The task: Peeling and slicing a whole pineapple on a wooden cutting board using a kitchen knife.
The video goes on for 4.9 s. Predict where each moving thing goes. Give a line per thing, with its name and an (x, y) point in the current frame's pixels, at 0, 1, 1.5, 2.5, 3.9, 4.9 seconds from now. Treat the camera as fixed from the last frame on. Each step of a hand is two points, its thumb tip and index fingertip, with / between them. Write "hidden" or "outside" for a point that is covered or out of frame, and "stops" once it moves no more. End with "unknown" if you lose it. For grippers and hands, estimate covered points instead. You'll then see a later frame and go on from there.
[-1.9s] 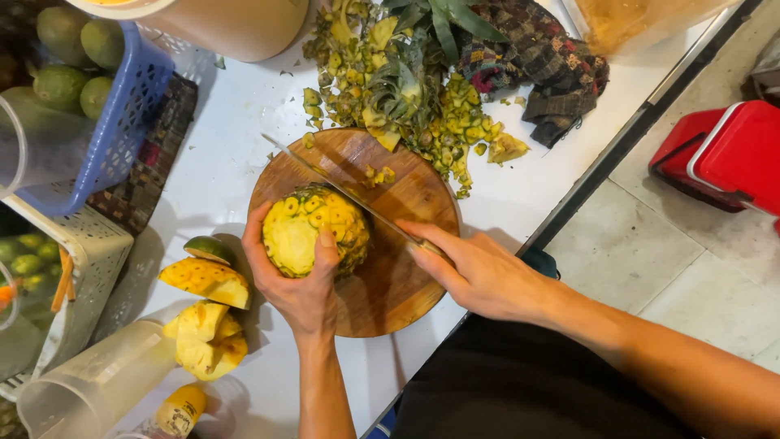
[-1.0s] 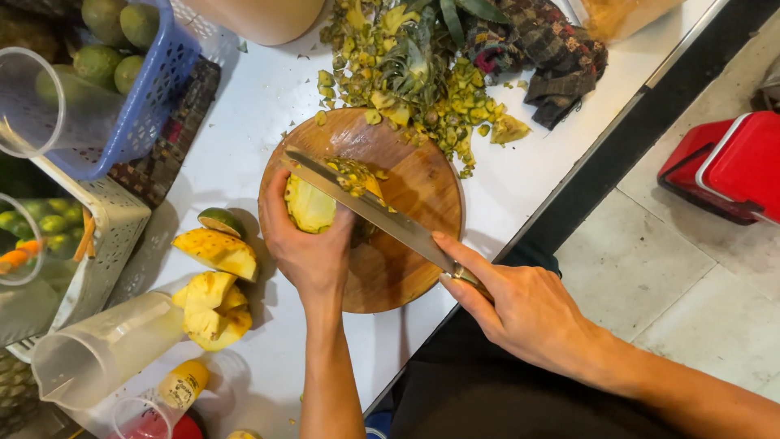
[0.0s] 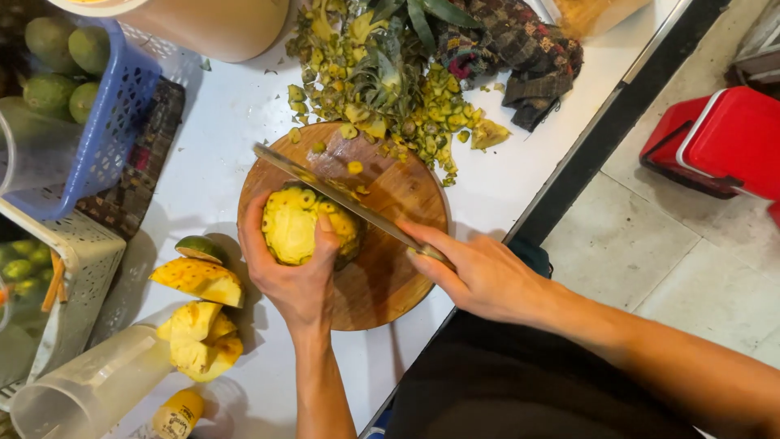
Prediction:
long kitchen knife: (360, 211) (370, 217) (361, 222) (387, 228) (370, 225) (378, 218)
right hand: (423, 262)/(400, 225) (437, 275)/(419, 230) (430, 283)/(416, 230) (448, 280)/(428, 249) (439, 287)/(426, 233) (432, 264)/(412, 240)

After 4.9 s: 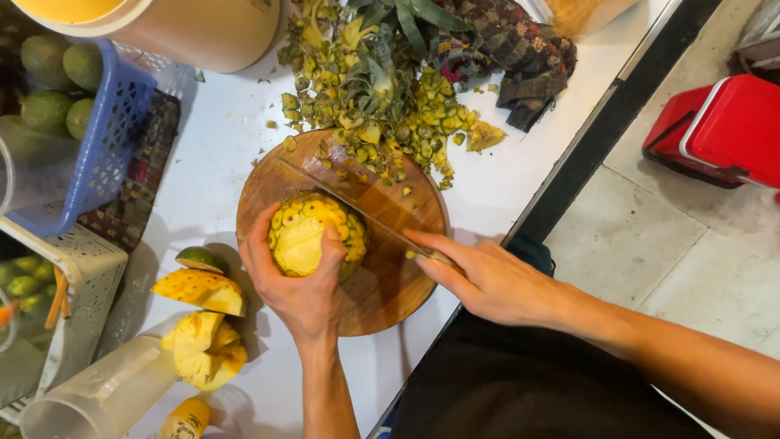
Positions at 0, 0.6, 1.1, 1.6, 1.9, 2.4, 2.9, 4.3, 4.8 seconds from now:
long kitchen knife: (373, 219) (383, 229) (371, 240) (338, 213) (363, 220) (362, 211) (378, 254) (337, 212) (382, 231)
left hand: (339, 227)/(278, 205) (353, 236)/(289, 210) (342, 233)/(284, 216) (345, 236)/(278, 218) (344, 236)/(277, 216) (345, 247)/(280, 211) (343, 241)/(276, 213) (335, 245)/(274, 217) (335, 248)/(276, 215)
right hand: (427, 264)/(409, 240) (445, 286)/(425, 246) (440, 302)/(425, 251) (404, 271)/(384, 231) (425, 271)/(402, 241) (416, 252)/(400, 237) (446, 316)/(430, 260) (404, 265)/(386, 229) (439, 277)/(418, 247)

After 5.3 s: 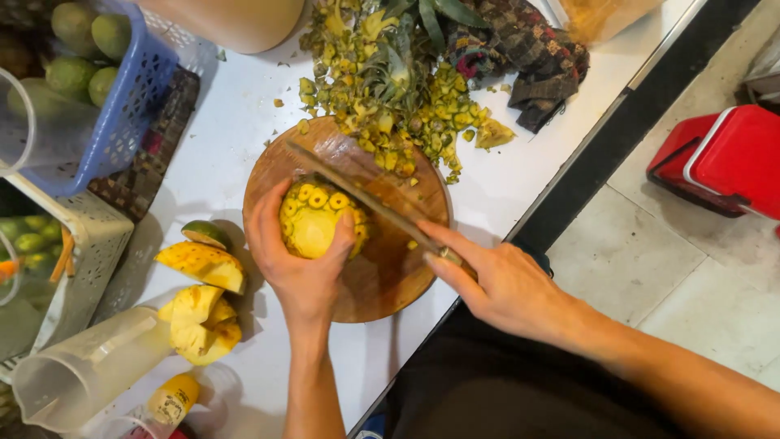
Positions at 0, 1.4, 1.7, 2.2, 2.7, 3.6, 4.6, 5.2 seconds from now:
long kitchen knife: (383, 211) (339, 187) (365, 197) (369, 192) (384, 234) (358, 210) (387, 204) (392, 210)
left hand: (346, 220)/(290, 184) (343, 222)/(288, 184) (343, 220)/(290, 181) (340, 233)/(299, 182) (353, 215)/(292, 185) (346, 221)/(295, 187) (344, 230)/(299, 184) (348, 236)/(301, 187)
right hand: (439, 267)/(426, 226) (401, 244)/(387, 206) (421, 245)/(405, 219) (414, 238)/(407, 222) (449, 299)/(438, 242) (422, 269)/(411, 219) (445, 256)/(425, 224) (443, 259)/(424, 236)

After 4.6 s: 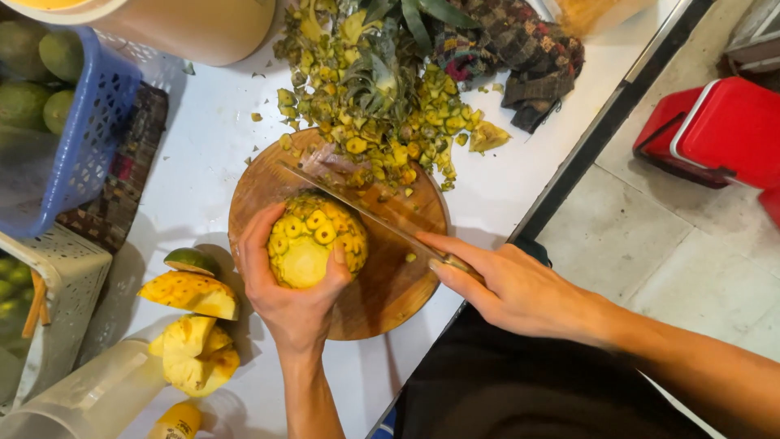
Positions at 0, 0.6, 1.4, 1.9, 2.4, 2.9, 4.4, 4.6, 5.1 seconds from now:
partly peeled pineapple: (316, 240) (320, 241) (325, 231) (324, 236) (323, 234) (330, 231) (328, 243) stops
long kitchen knife: (380, 221) (385, 225) (399, 252) (375, 230) (398, 229) (376, 195) (390, 235) (372, 214) (398, 234)
left hand: (338, 253)/(286, 211) (343, 259)/(288, 214) (345, 232)/(287, 207) (347, 234)/(289, 206) (351, 231)/(292, 204) (355, 236)/(303, 201) (357, 248)/(296, 212) stops
right hand: (446, 271)/(421, 236) (443, 272)/(420, 247) (470, 311)/(452, 255) (449, 287)/(431, 235) (466, 285)/(440, 243) (436, 241)/(426, 223) (459, 288)/(441, 237) (437, 266)/(417, 222) (470, 288)/(444, 245)

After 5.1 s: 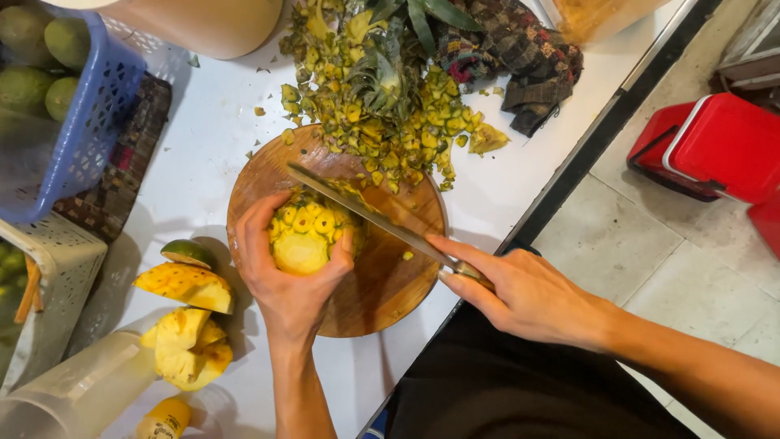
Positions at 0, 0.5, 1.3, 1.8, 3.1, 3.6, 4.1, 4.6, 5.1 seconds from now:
long kitchen knife: (388, 224) (389, 226) (385, 176) (395, 257) (378, 222) (378, 217) (408, 234) (366, 200) (379, 250)
left hand: (342, 240)/(288, 199) (341, 244)/(291, 199) (338, 266)/(277, 182) (350, 243)/(282, 193) (345, 242)/(285, 199) (342, 246)/(287, 200) (342, 247)/(284, 197) (329, 269)/(293, 195) (340, 237)/(273, 195)
right hand: (456, 281)/(433, 237) (457, 281)/(432, 240) (438, 229)/(423, 199) (467, 315)/(451, 259) (442, 275)/(421, 228) (443, 269)/(421, 227) (476, 288)/(448, 253) (426, 243)/(415, 219) (447, 311)/(432, 251)

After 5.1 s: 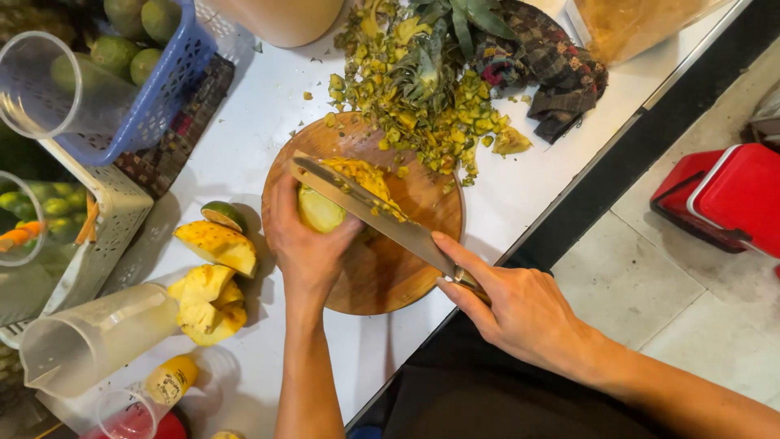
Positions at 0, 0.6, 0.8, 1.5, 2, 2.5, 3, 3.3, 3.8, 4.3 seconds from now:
partly peeled pineapple: (340, 196) (337, 198) (334, 198) (336, 203) (340, 204) (352, 207) (346, 190) (352, 206) (344, 196) (334, 192)
long kitchen knife: (394, 227) (397, 225) (354, 196) (380, 187) (389, 186) (427, 170) (429, 164) (403, 199) (368, 198) (383, 198)
left hand: (360, 212)/(306, 165) (358, 218)/(304, 163) (350, 209)/(302, 168) (359, 209)/(311, 166) (362, 224)/(318, 170) (375, 209)/(302, 148) (379, 204)/(304, 156) (393, 232)/(321, 162) (372, 223)/(313, 165) (364, 217)/(303, 158)
right hand: (451, 290)/(443, 233) (457, 286)/(447, 231) (414, 254)/(406, 202) (430, 238)/(414, 204) (432, 223)/(424, 217) (459, 206)/(448, 186) (463, 202)/(451, 180) (461, 256)/(443, 217) (429, 259)/(420, 209) (440, 255)/(426, 215)

